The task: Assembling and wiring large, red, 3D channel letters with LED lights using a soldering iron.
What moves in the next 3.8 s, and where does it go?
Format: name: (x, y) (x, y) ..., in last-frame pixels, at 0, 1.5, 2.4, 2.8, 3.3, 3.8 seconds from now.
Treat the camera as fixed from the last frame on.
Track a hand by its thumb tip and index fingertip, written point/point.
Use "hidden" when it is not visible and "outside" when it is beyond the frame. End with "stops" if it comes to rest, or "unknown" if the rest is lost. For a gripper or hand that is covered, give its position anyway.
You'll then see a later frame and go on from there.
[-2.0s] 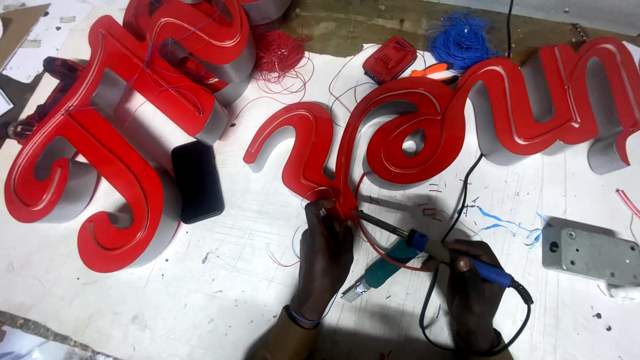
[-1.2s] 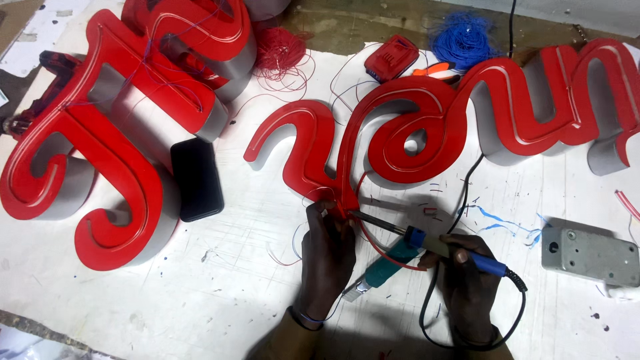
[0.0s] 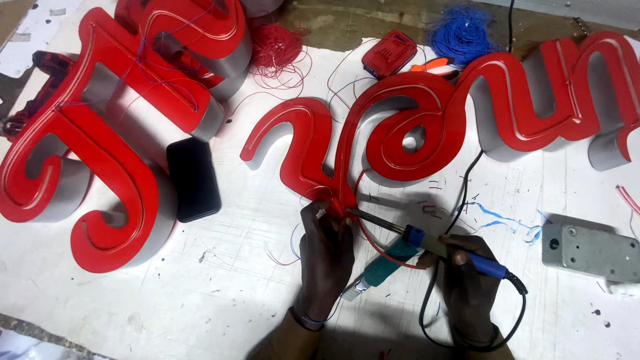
blue-handled soldering iron: (435, 245) (433, 247) (433, 246) (433, 247) (442, 246) (463, 240)
thin red and blue lead wires: (292, 245) (294, 244) (293, 243) (293, 243) (294, 243) (341, 246)
right hand: (456, 255)/(445, 240) (453, 257)/(442, 242) (454, 259)/(443, 243) (454, 258)/(444, 242) (464, 259)/(452, 242) (492, 255)/(479, 237)

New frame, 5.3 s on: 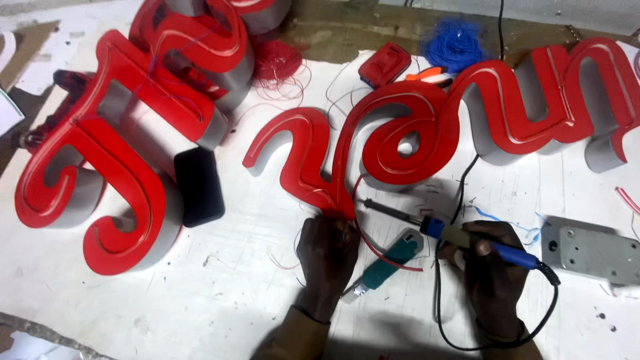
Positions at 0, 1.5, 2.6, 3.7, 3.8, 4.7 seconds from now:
blue-handled soldering iron: (453, 235) (429, 243) (433, 246) (424, 233) (423, 233) (420, 238)
right hand: (479, 243)/(469, 228) (443, 254)/(444, 240) (451, 254)/(457, 244) (438, 228)/(438, 228) (438, 229)/(438, 228) (433, 237)/(433, 232)

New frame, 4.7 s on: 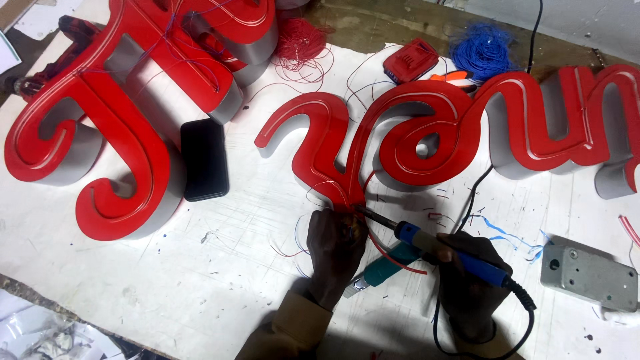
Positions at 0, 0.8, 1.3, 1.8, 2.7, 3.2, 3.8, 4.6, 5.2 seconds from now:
right hand: (444, 244)/(444, 239) (443, 252)/(444, 242) (441, 252)/(442, 244) (442, 261)/(442, 254) (450, 260)/(453, 252) (453, 253)/(454, 245) (452, 251)/(453, 241) (446, 254)/(446, 242) (441, 259)/(446, 247)

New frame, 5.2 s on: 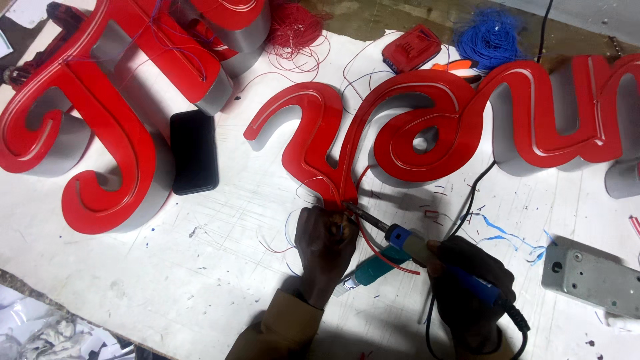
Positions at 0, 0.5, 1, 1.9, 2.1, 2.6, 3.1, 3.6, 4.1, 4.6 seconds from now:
blue-handled soldering iron: (421, 253) (420, 254) (420, 256) (439, 255) (431, 252) (433, 249) (452, 247) (470, 244) (463, 246) (430, 264)
thin red and blue lead wires: (286, 236) (286, 236) (286, 236) (286, 236) (286, 236) (288, 236) (285, 238) (311, 249) stops
left hand: (351, 218)/(341, 224) (351, 219)/(340, 226) (350, 217)/(338, 229) (347, 213)/(340, 225) (346, 214)/(340, 225) (348, 213)/(340, 225) (336, 210)/(332, 215) (332, 192)/(323, 196) (332, 191)/(326, 193) (333, 196)/(338, 192)
right hand: (433, 260)/(439, 247) (434, 263)/(439, 249) (430, 263)/(436, 253) (452, 258)/(458, 246) (444, 257)/(448, 245) (446, 254)/(450, 242) (467, 253)/(473, 241) (488, 251)/(493, 242) (478, 252)/(481, 242) (447, 275)/(455, 264)

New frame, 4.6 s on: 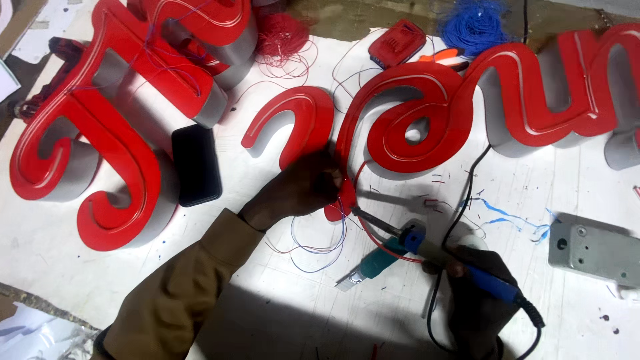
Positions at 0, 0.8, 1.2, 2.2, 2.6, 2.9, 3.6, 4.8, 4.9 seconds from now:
blue-handled soldering iron: (435, 253) (425, 248) (424, 248) (423, 248) (423, 250) (418, 254) (455, 248) stops
thin red and blue lead wires: (319, 249) (318, 247) (318, 247) (317, 246) (317, 246) (317, 245) (319, 245) (291, 240) (288, 239)
left hand: (334, 196)/(338, 191) (338, 196)/(344, 194) (339, 197)/(344, 193) (340, 196)/(344, 190) (337, 192)/(343, 192) (337, 193)/(343, 193) (337, 194)/(342, 191) (366, 220)/(355, 208) (360, 219)/(353, 211)
right hand: (452, 263)/(459, 251) (439, 257)/(441, 245) (438, 254)/(442, 245) (437, 257)/(441, 247) (440, 259)/(444, 251) (436, 265)/(440, 256) (480, 276)/(486, 259) (472, 276)/(478, 253) (468, 277)/(476, 254)

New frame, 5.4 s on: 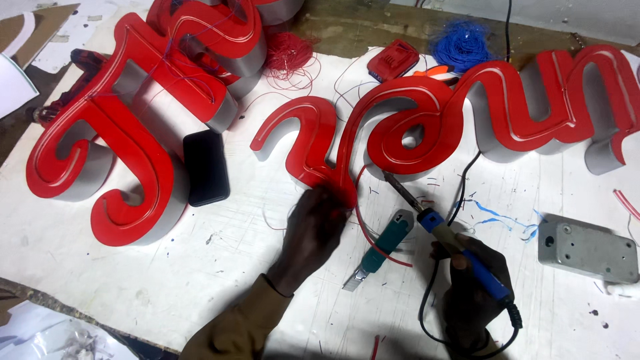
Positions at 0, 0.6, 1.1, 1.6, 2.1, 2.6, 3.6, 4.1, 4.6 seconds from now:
thin red and blue lead wires: (284, 218) (323, 224) (295, 225) (296, 226) (294, 225) stops
left hand: (347, 211)/(347, 206) (340, 193)/(335, 191) (354, 207)/(342, 216) (354, 206)/(344, 215) (356, 207)/(344, 214) (356, 207)/(345, 205) (354, 208)/(345, 199) (358, 208)/(346, 200) (359, 211)/(343, 198)
right hand: (457, 258)/(465, 240) (465, 253)/(470, 238) (466, 255)/(469, 240) (471, 243)/(468, 231) (473, 239)/(469, 229) (461, 245)/(458, 235) (457, 247)/(454, 237) (463, 244)/(460, 236) (467, 245)/(464, 236)

